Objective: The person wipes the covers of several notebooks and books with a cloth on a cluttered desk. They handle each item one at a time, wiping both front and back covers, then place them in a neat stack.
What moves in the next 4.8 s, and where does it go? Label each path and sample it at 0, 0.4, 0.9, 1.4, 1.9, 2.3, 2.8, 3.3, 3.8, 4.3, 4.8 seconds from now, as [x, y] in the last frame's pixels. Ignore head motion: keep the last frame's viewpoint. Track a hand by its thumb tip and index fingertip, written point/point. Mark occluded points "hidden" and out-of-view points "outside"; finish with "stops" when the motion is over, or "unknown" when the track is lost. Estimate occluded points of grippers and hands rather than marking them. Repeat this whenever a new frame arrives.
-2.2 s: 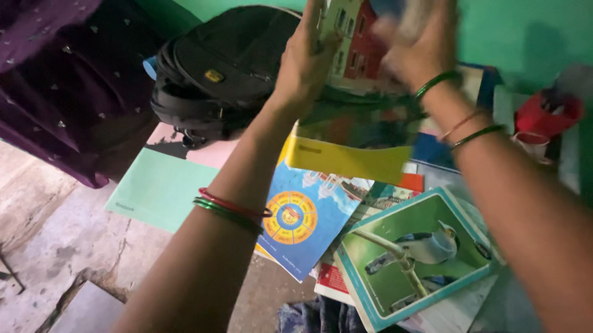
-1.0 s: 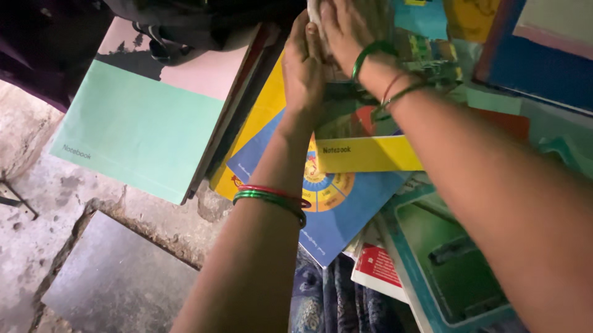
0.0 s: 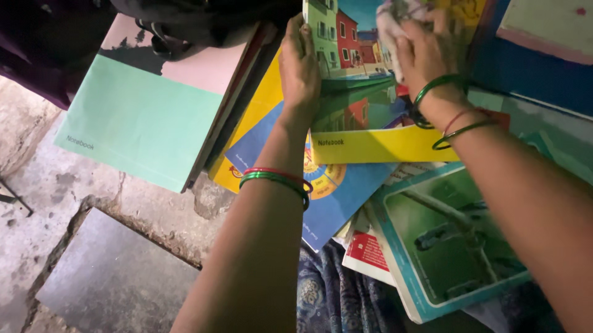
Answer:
pale pink wiping cloth: [400, 28] [371, 46] [355, 67] [373, 45] [401, 45] [396, 56] [364, 116] [354, 109] [394, 76] [420, 70] [415, 69]
left hand: [305, 25]/[306, 14] [304, 27]/[309, 20] [305, 31]/[310, 22] [304, 27]/[309, 20] [304, 27]/[309, 20] [310, 36]/[307, 38] [304, 50]/[305, 47] [306, 47]/[308, 39] stops
right hand: [396, 34]/[393, 24] [376, 72]/[371, 57] [345, 117]/[345, 81] [360, 97]/[361, 58] [380, 88]/[385, 51] [390, 96]/[381, 68] [388, 141]/[371, 134] [371, 145]/[357, 124] [373, 113]/[378, 77] [394, 102]/[398, 66] [403, 105]/[394, 88]

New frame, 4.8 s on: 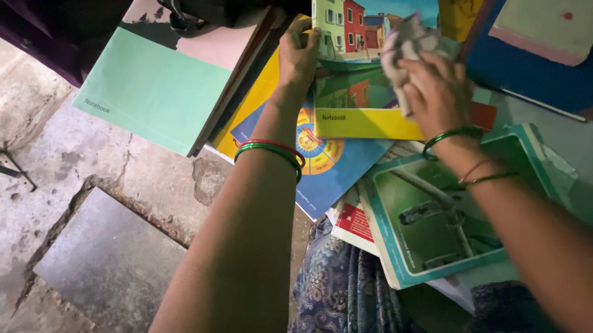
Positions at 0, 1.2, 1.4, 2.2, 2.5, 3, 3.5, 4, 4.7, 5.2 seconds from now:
yellow Bulky notebook with canal houses cover: [378, 48] [379, 48] [380, 49] [379, 50] [377, 53] [375, 54] [382, 58] [375, 60] [375, 54] [376, 51]
pale pink wiping cloth: [415, 51] [380, 69] [425, 46] [416, 14] [411, 13] outside outside outside outside [415, 16]
left hand: [318, 30]/[316, 24] [318, 29]/[319, 24] [318, 31]/[319, 25] [318, 29]/[311, 11] [326, 1]/outside [319, 6]/outside outside [318, 11]/outside [315, 9]/outside [316, 17]/outside
right hand: [402, 86]/[395, 68] [381, 102]/[373, 80] [407, 84]/[403, 57] [383, 21]/outside [384, 39]/[382, 9] [380, 0]/outside outside outside [365, 15]/outside [391, 55]/[393, 21]

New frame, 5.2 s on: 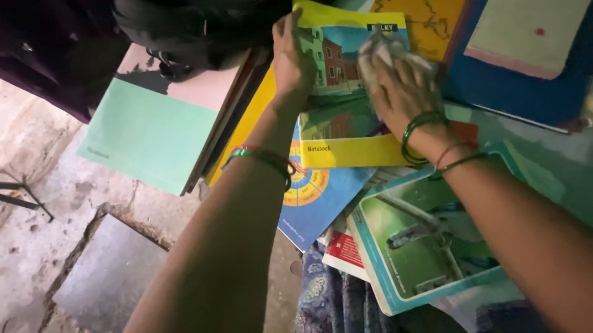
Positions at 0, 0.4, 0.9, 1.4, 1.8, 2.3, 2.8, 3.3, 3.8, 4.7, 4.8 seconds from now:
yellow Bulky notebook with canal houses cover: [359, 85] [366, 85] [403, 59] outside outside outside outside outside [497, 15] outside [496, 10]
pale pink wiping cloth: [389, 60] [353, 96] [379, 31] [404, 100] [411, 86] stops
small beige book with red spot: [524, 30] [524, 30] [524, 30] [524, 30] [524, 30] hidden hidden hidden hidden [387, 21] [403, 8]
left hand: [300, 57]/[297, 16] [312, 73]/[290, 56] [358, 32]/[339, 15] outside outside outside [463, 46]/[463, 35] [453, 33]/[441, 34] [418, 31]/[420, 17] [381, 2]/[391, 10] [385, 22]/[385, 27]
right hand: [371, 93]/[371, 61] [322, 128]/[327, 90] [357, 80]/[374, 39] [393, 77]/[412, 45] outside outside outside outside [559, 24]/[578, 33] outside [543, 4]/outside

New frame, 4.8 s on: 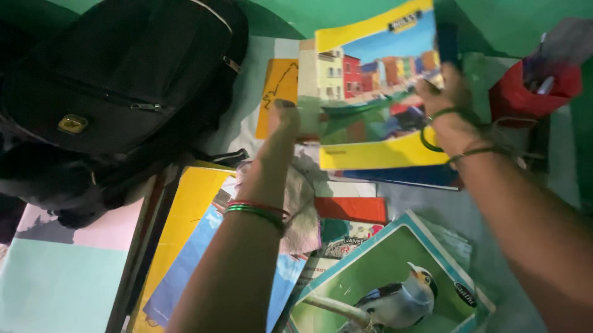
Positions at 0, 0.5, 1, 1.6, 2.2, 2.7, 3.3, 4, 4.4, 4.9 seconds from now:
yellow Bulky notebook with canal houses cover: [380, 88] [385, 102] [399, 98] [402, 92] [408, 90] [408, 100] [406, 95] [406, 109] stops
pale pink wiping cloth: [292, 208] [292, 208] [292, 208] [292, 208] [292, 208] [292, 208] [292, 208] [292, 208] [229, 306] [196, 278]
blue booklet with yellow wheel diagram: [196, 264] [196, 264] [196, 264] [196, 264] [196, 264] [196, 264] [196, 264] [196, 264] [234, 309] outside
left hand: [295, 103]/[298, 105] [289, 101]/[298, 101] [314, 108]/[311, 85] [367, 127]/[343, 88] [364, 129]/[348, 90] [315, 126]/[288, 93] [320, 125]/[287, 94] [274, 152]/[264, 126] [237, 194]/[215, 179] [207, 201]/[208, 190]
right hand: [413, 82]/[431, 71] [424, 106]/[436, 104] [440, 102]/[466, 69] [388, 181]/[391, 111] [392, 178]/[395, 109] [380, 175]/[384, 109] [364, 163]/[364, 114] [317, 181]/[307, 150] [284, 207]/[262, 181] [276, 164]/[284, 162]

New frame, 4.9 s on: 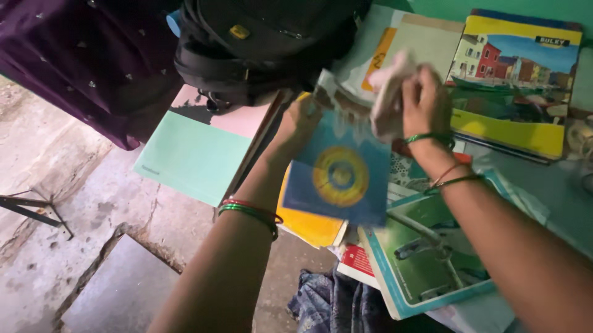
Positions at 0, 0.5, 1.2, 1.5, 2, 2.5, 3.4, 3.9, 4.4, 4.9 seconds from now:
pale pink wiping cloth: [391, 93] [317, 9] outside outside outside [199, 25] outside outside [230, 127] [371, 56]
blue booklet with yellow wheel diagram: [341, 153] [278, 81] [164, 72] [158, 71] [162, 68] [139, 42] [185, 56] [236, 90] [231, 38] [276, 102]
left hand: [321, 111]/[322, 105] [302, 6]/outside outside outside/[306, 4] outside outside outside outside outside [338, 9]/outside
right hand: [401, 81]/[404, 84] [342, 24]/outside [278, 16]/outside outside outside [256, 23]/outside outside outside [292, 129]/[295, 56] [406, 60]/[393, 31]

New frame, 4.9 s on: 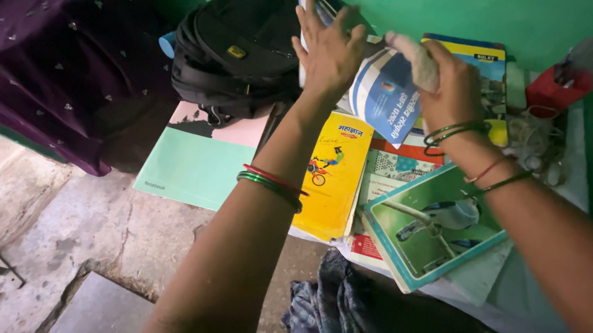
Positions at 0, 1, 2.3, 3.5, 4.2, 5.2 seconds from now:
pale pink wiping cloth: [417, 60] outside outside outside outside [388, 1]
blue booklet with yellow wheel diagram: [380, 83] [395, 66] [398, 42] [408, 41] [439, 47] [391, 42]
left hand: [358, 33]/[349, 7] [361, 15]/outside [366, 3]/outside outside outside outside
right hand: [421, 69]/[413, 48] outside outside outside outside [402, 32]/outside

